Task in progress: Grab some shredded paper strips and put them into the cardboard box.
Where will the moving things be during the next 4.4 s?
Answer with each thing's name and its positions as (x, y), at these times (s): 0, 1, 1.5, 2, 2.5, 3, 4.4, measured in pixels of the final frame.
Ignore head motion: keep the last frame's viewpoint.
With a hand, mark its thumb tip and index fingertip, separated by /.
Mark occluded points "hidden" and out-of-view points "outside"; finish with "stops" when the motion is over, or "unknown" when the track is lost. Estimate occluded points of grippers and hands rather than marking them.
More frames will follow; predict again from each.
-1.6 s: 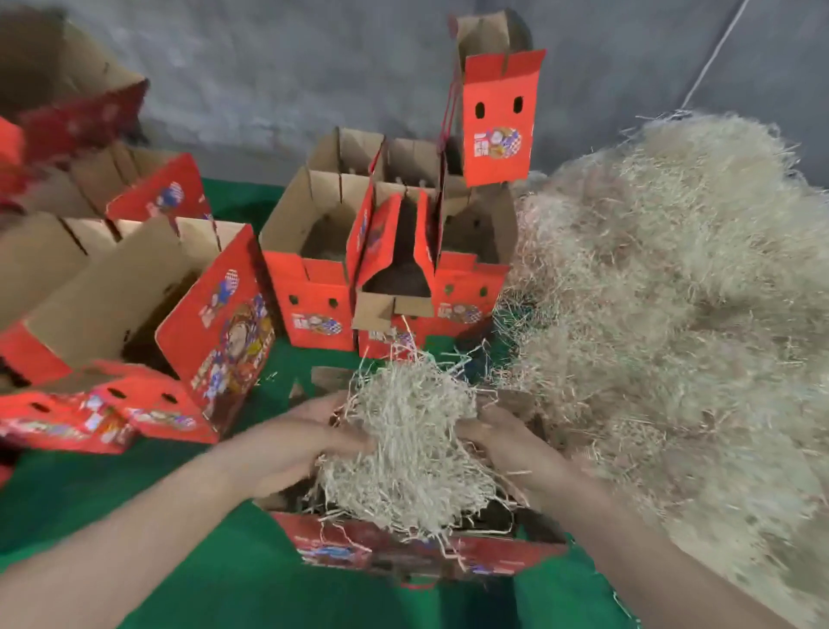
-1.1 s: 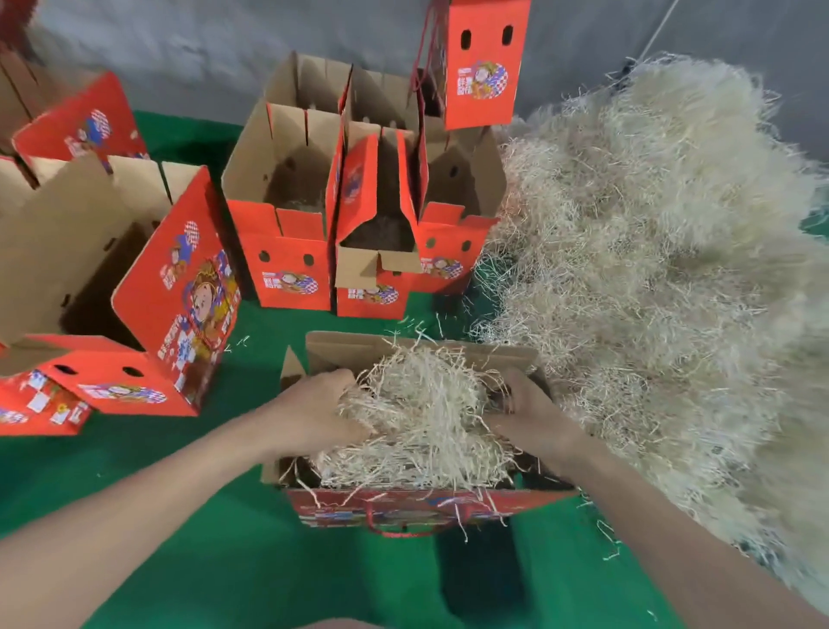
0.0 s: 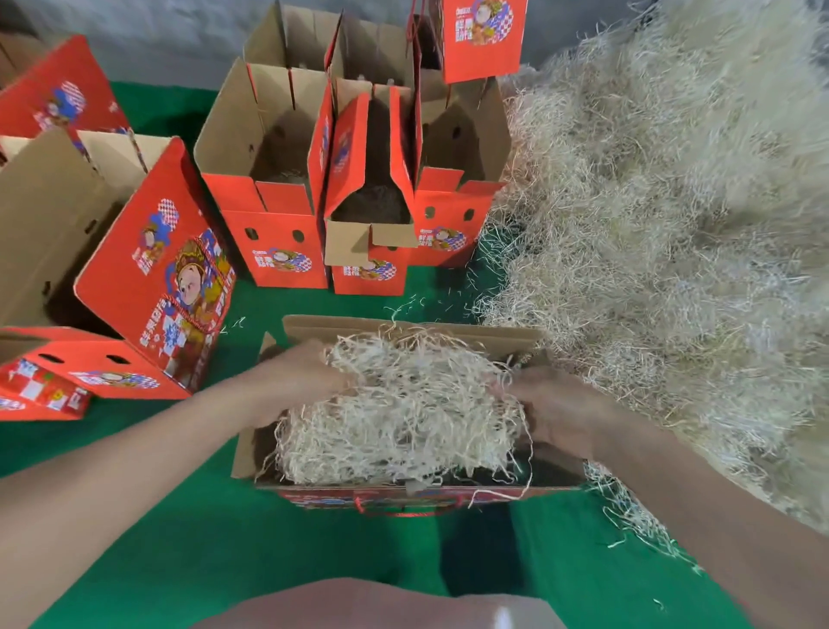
bunch of shredded paper strips: (404, 410) (412, 425) (409, 422) (407, 421) (411, 430) (402, 422) (397, 455)
left hand: (359, 386)/(329, 343) (335, 422)/(362, 399) (382, 412)/(375, 380) (400, 354)/(387, 348) (387, 452)/(364, 418) (372, 425)/(348, 386) (360, 447)/(343, 448)
right hand: (480, 384)/(479, 391) (454, 414)/(470, 395) (438, 434)/(454, 384) (450, 411)/(443, 398) (463, 399)/(467, 394) (440, 431)/(451, 406) (442, 419)/(439, 407)

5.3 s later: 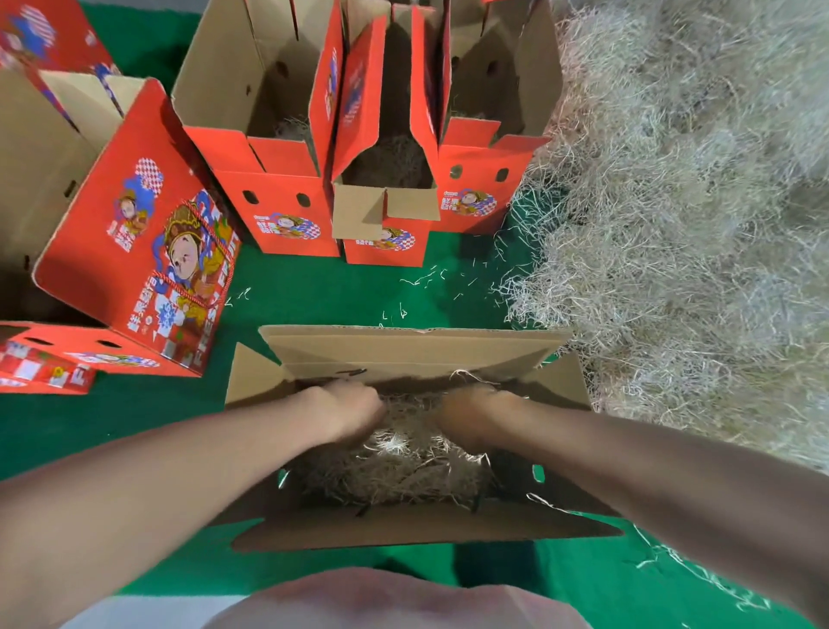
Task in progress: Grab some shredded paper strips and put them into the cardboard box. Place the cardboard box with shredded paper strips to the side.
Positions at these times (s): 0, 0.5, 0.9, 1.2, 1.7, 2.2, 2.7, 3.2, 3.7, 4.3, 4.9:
bunch of shredded paper strips: (402, 451) (415, 450) (399, 463) (412, 461) (403, 453) (404, 452) (405, 450) (407, 456) (368, 362) (355, 373) outside
red printed cardboard box: (414, 441) (414, 441) (414, 441) (414, 441) (414, 441) (414, 441) (414, 441) (421, 449) (379, 369) (375, 398) outside
left hand: (362, 417)/(357, 425) (380, 421)/(394, 415) (376, 417)/(380, 430) (375, 427)/(365, 438) (336, 417)/(328, 435) (354, 455)/(356, 441) (331, 451)/(328, 426) (378, 421)/(370, 428) (286, 317)/(251, 268) (291, 328)/(270, 275) unknown
right hand: (462, 432)/(455, 427) (497, 408)/(482, 405) (466, 454)/(433, 454) (524, 441)/(531, 452) (434, 407)/(429, 408) (469, 458)/(450, 442) (486, 450)/(480, 432) (472, 359)/(470, 317) (465, 302)/(467, 306) (456, 303)/(455, 309) outside

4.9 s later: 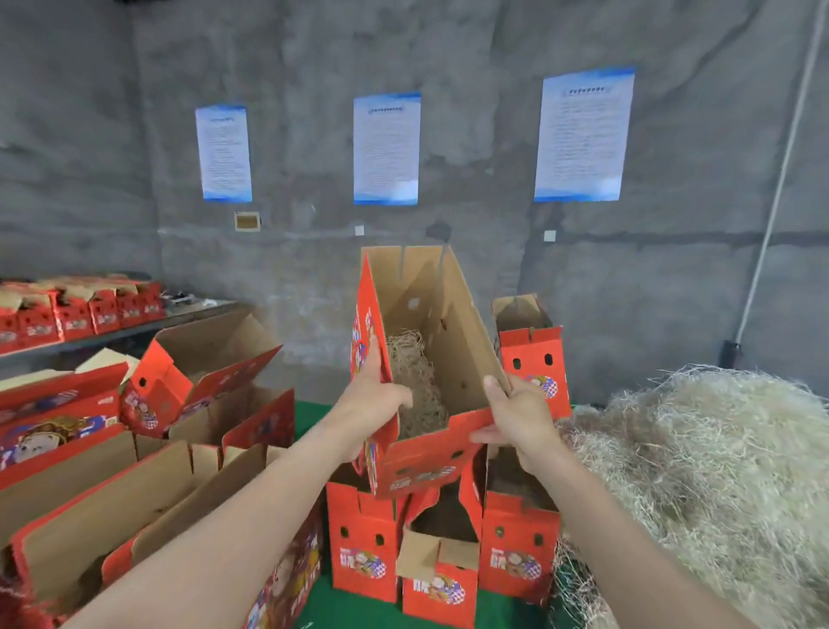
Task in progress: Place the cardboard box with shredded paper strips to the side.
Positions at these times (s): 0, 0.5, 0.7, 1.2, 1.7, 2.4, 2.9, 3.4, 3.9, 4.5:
bunch of shredded paper strips: (414, 383) (431, 364) hidden hidden hidden hidden hidden hidden hidden hidden
red printed cardboard box: (425, 376) (442, 388) (439, 394) (436, 361) (467, 358) (461, 362) stops
red printed cardboard box: (233, 538) (233, 538) (233, 538) (233, 538) (233, 538) (233, 538) (222, 522) (326, 622) outside outside
left hand: (405, 400)/(376, 332) (399, 360)/(406, 362) (392, 381)/(398, 387) (401, 360)/(408, 342) (438, 399)/(445, 370) (333, 398)/(338, 384) (198, 513)/(203, 479) (308, 562)/(332, 491) (376, 625)/(366, 622) outside/(534, 596)
right hand: (484, 376)/(481, 368) (437, 478)/(422, 441) (428, 454)/(417, 415) (436, 381)/(422, 349) (463, 390)/(455, 358) (378, 379)/(377, 377) (280, 514)/(289, 470) (385, 551)/(383, 547) outside outside/(525, 619)

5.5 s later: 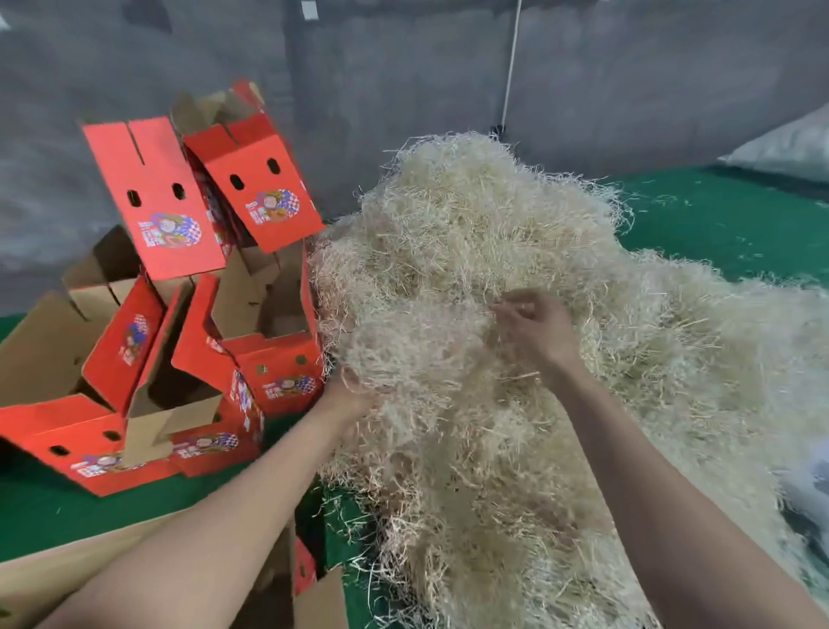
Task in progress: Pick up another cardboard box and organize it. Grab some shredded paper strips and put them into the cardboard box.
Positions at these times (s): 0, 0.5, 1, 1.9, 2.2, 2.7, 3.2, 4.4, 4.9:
bunch of shredded paper strips: (414, 357) (360, 327) (322, 316) (357, 314) (355, 303) (247, 205) (260, 383) outside outside
left hand: (378, 389)/(371, 373) (327, 348)/(349, 343) (303, 373)/(317, 379) (345, 317)/(350, 313) (327, 312)/(345, 306) (206, 222)/(239, 217) (216, 380)/(237, 372) unknown
right hand: (491, 306)/(502, 292) (407, 359)/(420, 314) (411, 383)/(427, 346) (422, 352)/(425, 357) (449, 311)/(458, 273) (261, 258)/(289, 259) (297, 317)/(290, 335) (142, 628)/(138, 556) outside/(156, 588)

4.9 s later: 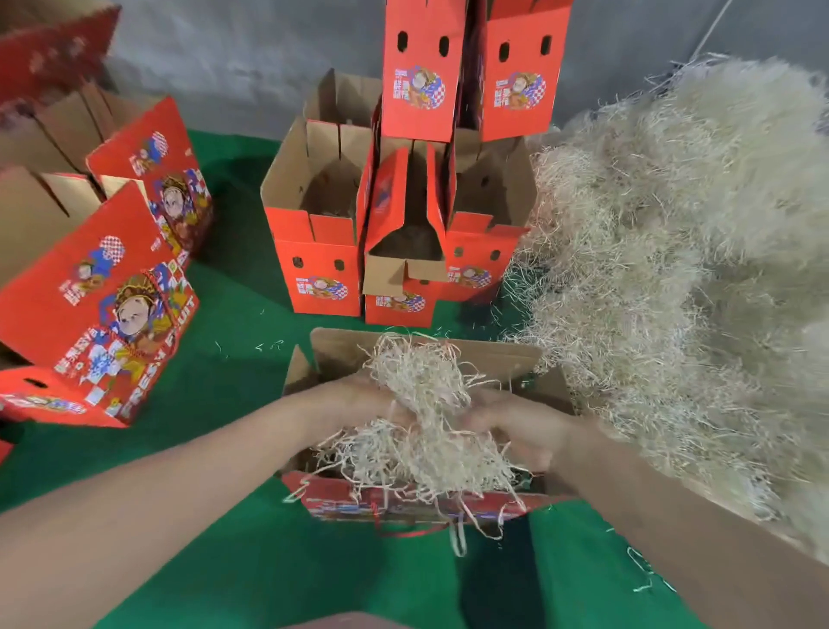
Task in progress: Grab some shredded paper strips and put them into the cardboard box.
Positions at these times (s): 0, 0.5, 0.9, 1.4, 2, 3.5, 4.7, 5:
bunch of shredded paper strips: (417, 425) (406, 409) (416, 419) (423, 420) (429, 419) (423, 434) (408, 463) (409, 450)
left hand: (420, 429)/(399, 396) (395, 394)/(394, 391) (388, 405)/(381, 409) (412, 406)/(407, 403) (453, 401)/(418, 392) (381, 427)/(360, 386) (377, 437)/(373, 436) (391, 441)/(391, 399)
right hand: (444, 439)/(446, 394) (470, 418)/(467, 386) (498, 423)/(508, 395) (479, 430)/(477, 367) (442, 438)/(462, 376) (493, 411)/(502, 403) (439, 456)/(445, 440) (480, 420)/(441, 403)

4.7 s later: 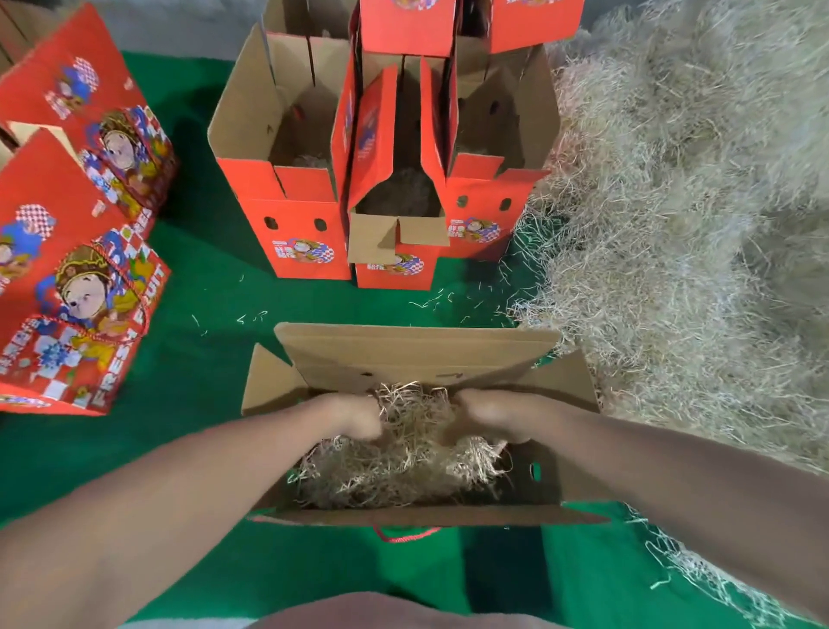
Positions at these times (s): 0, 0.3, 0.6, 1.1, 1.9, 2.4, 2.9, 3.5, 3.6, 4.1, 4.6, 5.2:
red printed cardboard box: (417, 434) (417, 434) (417, 434) (417, 434) (417, 434) (417, 434) (417, 434) (417, 434) (417, 434) (417, 434) (417, 434) (397, 423)
bunch of shredded paper strips: (404, 451) (403, 447) (393, 449) (406, 455) (397, 452) (407, 455) (400, 451) (398, 453) (400, 453) (411, 453) (404, 449) (435, 451)
left hand: (369, 425)/(366, 419) (382, 439)/(382, 386) unknown
right hand: (438, 448)/(445, 424) (484, 411)/(440, 392) (456, 461)/(432, 443) (440, 417)/(425, 416) (457, 469)/(433, 452) (459, 438)/(446, 435) (463, 455)/(457, 456) (455, 477)/(440, 463) (445, 468)/(422, 464) (461, 477)/(450, 462) (494, 435)/(484, 434) (477, 328)/(486, 338)

